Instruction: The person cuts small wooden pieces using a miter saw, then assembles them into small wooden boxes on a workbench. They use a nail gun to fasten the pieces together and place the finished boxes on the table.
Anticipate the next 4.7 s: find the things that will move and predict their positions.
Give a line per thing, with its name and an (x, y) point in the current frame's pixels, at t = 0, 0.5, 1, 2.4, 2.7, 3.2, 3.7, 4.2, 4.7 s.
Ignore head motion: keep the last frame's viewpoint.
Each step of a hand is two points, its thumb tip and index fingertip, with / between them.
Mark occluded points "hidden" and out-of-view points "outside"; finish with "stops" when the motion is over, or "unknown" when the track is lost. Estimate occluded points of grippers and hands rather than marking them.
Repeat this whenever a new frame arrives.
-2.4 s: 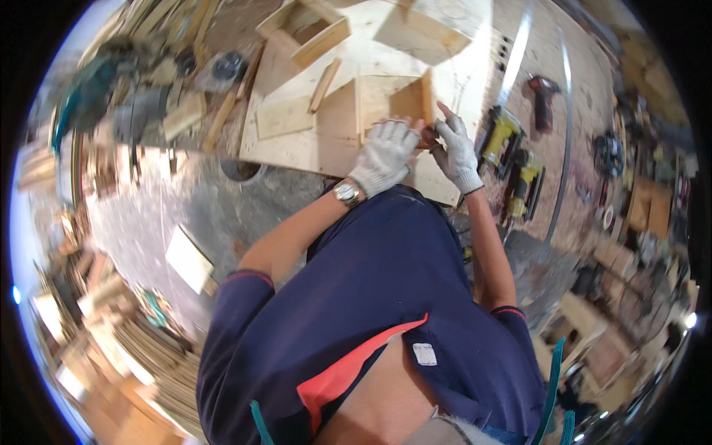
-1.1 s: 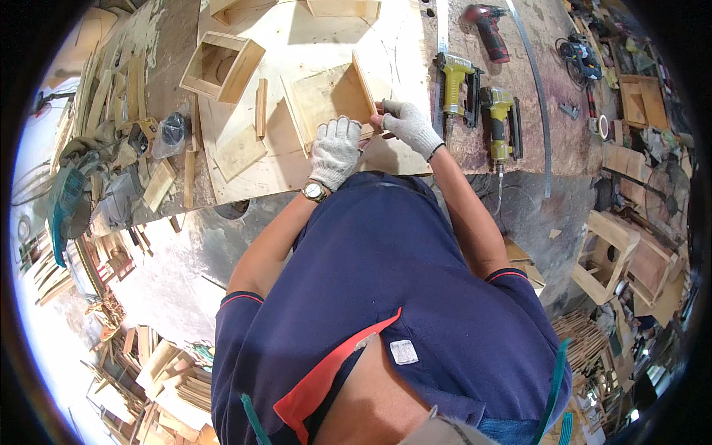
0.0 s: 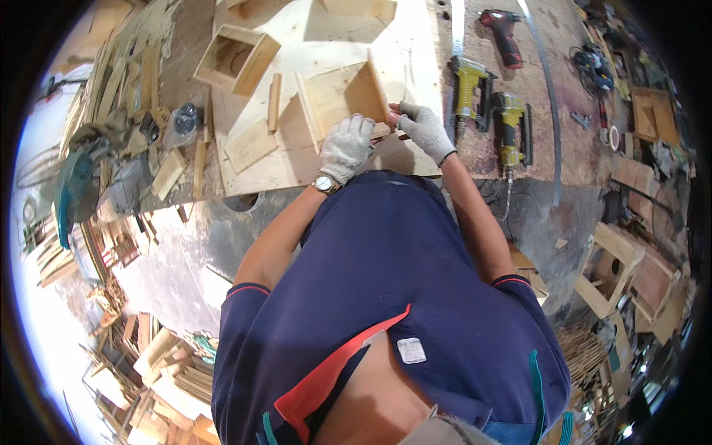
open plywood box: (343, 102) (345, 101) (343, 99) (341, 103) (342, 104) (391, 132) (390, 131) (389, 136) (387, 130)
yellow pneumatic nail gun with hose: (513, 128) (512, 124) (486, 127) (442, 143) (445, 142) (489, 145) (490, 140) (474, 109) (477, 115)
left hand: (373, 141)/(368, 124) (369, 142)/(361, 127) (360, 141)/(352, 132) (357, 142)/(347, 133) (356, 140)/(348, 132) (364, 101)/(358, 107) (382, 104)/(382, 84) (377, 105)/(380, 86) (375, 103)/(379, 87)
right hand: (389, 116)/(390, 109) (493, 128)/(522, 116) (480, 128)/(478, 126) (437, 135)/(427, 136) (440, 135)/(431, 135) (491, 138)/(481, 134) (489, 132)/(477, 126) (459, 108)/(453, 106) (473, 111)/(462, 110)

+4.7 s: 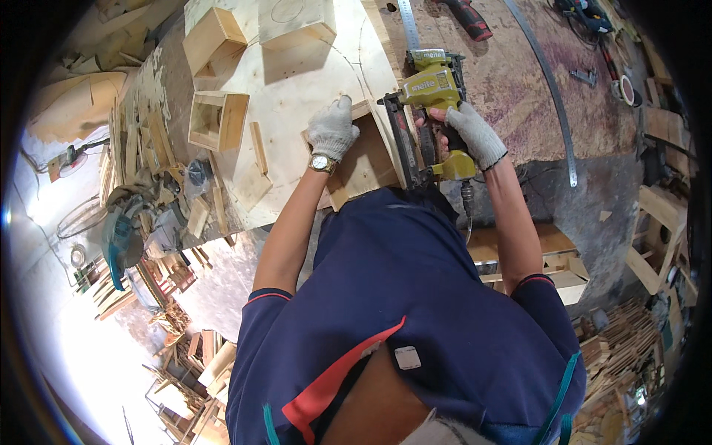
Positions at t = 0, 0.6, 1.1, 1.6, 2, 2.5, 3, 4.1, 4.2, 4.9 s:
open plywood box: (358, 150) (358, 149) (358, 150) (350, 144) (322, 124) (325, 141) (257, 166) stops
yellow pneumatic nail gun with hose: (429, 117) (429, 120) (427, 119) (502, 105) (492, 111) (489, 121) stops
small rectangular plywood panel: (254, 188) (254, 188) (254, 188) (254, 188) (254, 188) (254, 188) (254, 188) (321, 184) (322, 185) (315, 132)
left hand: (347, 123)/(345, 107) (348, 125)/(344, 107) (346, 125)/(343, 109) (336, 111)/(328, 98) (294, 113)/(284, 115) (311, 133)/(307, 135) (263, 124)/(251, 112) (289, 200)/(294, 177) (290, 199)/(296, 178) (293, 179)/(277, 156)
right hand: (431, 111)/(424, 112) (428, 112)/(422, 114) (429, 112)/(421, 113) (494, 105)/(505, 91) (473, 118)/(493, 90) (371, 115)/(375, 101) (384, 150)/(401, 133) (364, 174)/(351, 166) (364, 174)/(351, 166) (350, 142)/(352, 131)

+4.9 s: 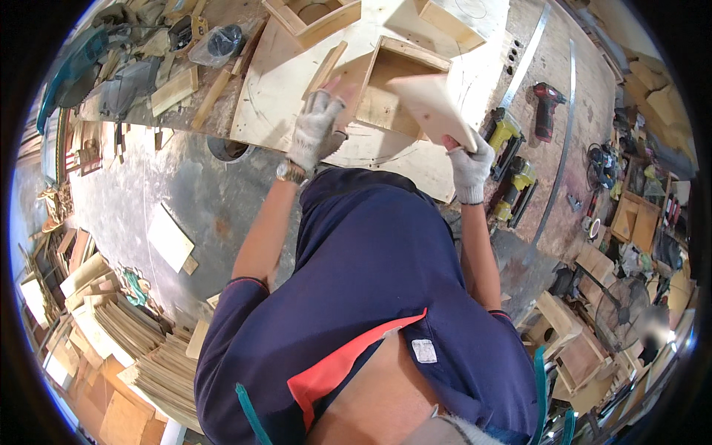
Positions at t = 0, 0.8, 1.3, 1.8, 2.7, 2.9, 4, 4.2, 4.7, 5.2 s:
open plywood box: (400, 87) (433, 92) (428, 91) (425, 90) (421, 93) (425, 85) (403, 87) (409, 85) (396, 81) (404, 75)
small rectangular plywood panel: (433, 109) (410, 156) (428, 139) (412, 137) (402, 141) (420, 154) (428, 136) (398, 132) (410, 146) (404, 118)
left hand: (340, 122)/(352, 92) (392, 116)/(400, 101) (391, 113)/(394, 107) (393, 114)/(395, 108) (394, 101)/(383, 75) (393, 86)/(383, 62) (376, 91)/(353, 52) (379, 91)/(360, 62) (370, 73)/(358, 39) (373, 89)/(375, 91)
right hand: (439, 137)/(444, 130) (409, 166)/(428, 160) (422, 156)/(436, 143) (415, 151)/(427, 146) (402, 163)/(412, 160) (419, 163)/(434, 158) (426, 153)/(442, 143) (390, 151)/(404, 135) (415, 160)/(430, 155) (438, 118)/(424, 117)

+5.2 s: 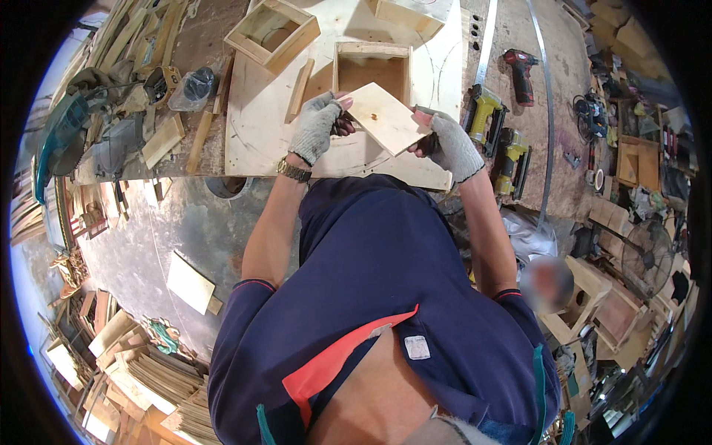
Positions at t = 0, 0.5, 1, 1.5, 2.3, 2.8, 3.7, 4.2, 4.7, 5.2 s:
small rectangular plywood panel: (384, 118) (377, 119) (378, 124) (381, 132) (379, 130) (380, 131) (367, 122) (366, 122) (367, 120) (376, 118)
left hand: (348, 98)/(351, 99) (341, 108)/(341, 97) (344, 102)/(336, 125) (345, 108)/(343, 132) (344, 106)/(339, 132) (349, 107)/(339, 128) (320, 122)/(329, 115) (327, 124)/(329, 116) (340, 122)/(336, 106) (377, 126)/(384, 113)
right hand: (416, 110)/(403, 112) (414, 117)/(398, 119) (413, 119)/(416, 113) (411, 131)/(411, 122) (409, 129)/(405, 125) (413, 131)/(421, 114) (406, 132)/(407, 123) (407, 129)/(407, 120) (407, 127)/(404, 117) (409, 137)/(413, 102)

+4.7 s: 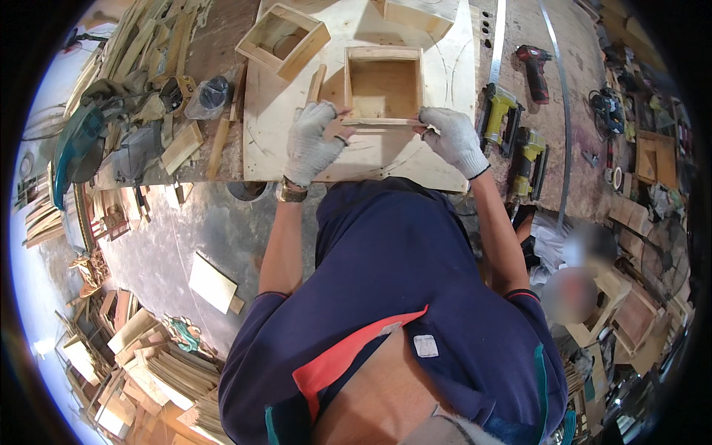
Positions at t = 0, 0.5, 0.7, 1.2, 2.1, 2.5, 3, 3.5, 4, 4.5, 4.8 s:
open plywood box: (384, 85) (386, 84) (391, 83) (382, 82) (378, 84) (378, 84) (376, 87) (386, 82) (408, 79) (409, 95) (397, 83)
left hand: (355, 127)/(350, 110) (393, 129)/(399, 116) (390, 128)/(394, 117) (390, 131)/(396, 120) (389, 133)/(393, 124) (389, 134)/(393, 126) (405, 132)/(405, 125) (416, 113)/(422, 115) (465, 147)/(463, 143) (437, 145)/(436, 138) (425, 139)/(422, 130)
right hand: (422, 130)/(420, 119) (426, 139)/(428, 104) (409, 135)/(416, 114) (407, 134)/(412, 123) (414, 136)/(409, 116) (416, 137)/(409, 118) (422, 143)/(421, 121) (373, 111)/(363, 89) (318, 113)/(326, 73) (309, 119)/(326, 75) (330, 104)/(354, 69)

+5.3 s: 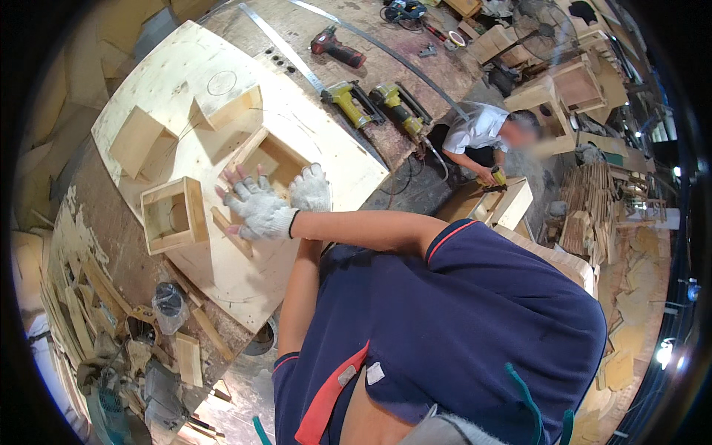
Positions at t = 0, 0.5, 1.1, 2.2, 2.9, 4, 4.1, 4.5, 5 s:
open plywood box: (273, 167) (269, 169) (277, 165) (259, 181) (263, 191) (256, 185) (256, 184) (260, 185) (263, 184)
small rectangular plywood panel: hidden hidden hidden (279, 217) (286, 232) (279, 223) (278, 223) (292, 207) (290, 212)
left hand: (323, 176)/(315, 174) (324, 178)/(315, 176) (328, 175)/(322, 173) (309, 192)/(300, 192) (314, 212)/(309, 216) (310, 198)/(298, 205) (309, 200)/(298, 205) (304, 200)/(293, 202) (306, 196)/(294, 193)
right hand: (228, 231)/(220, 187) (217, 245)/(202, 194) (246, 197)/(238, 159) (291, 171)/(293, 159) (295, 178)/(293, 166) (285, 174)/(286, 163) (284, 174)/(284, 164) (299, 149)/(300, 154) (398, 116)/(408, 102)

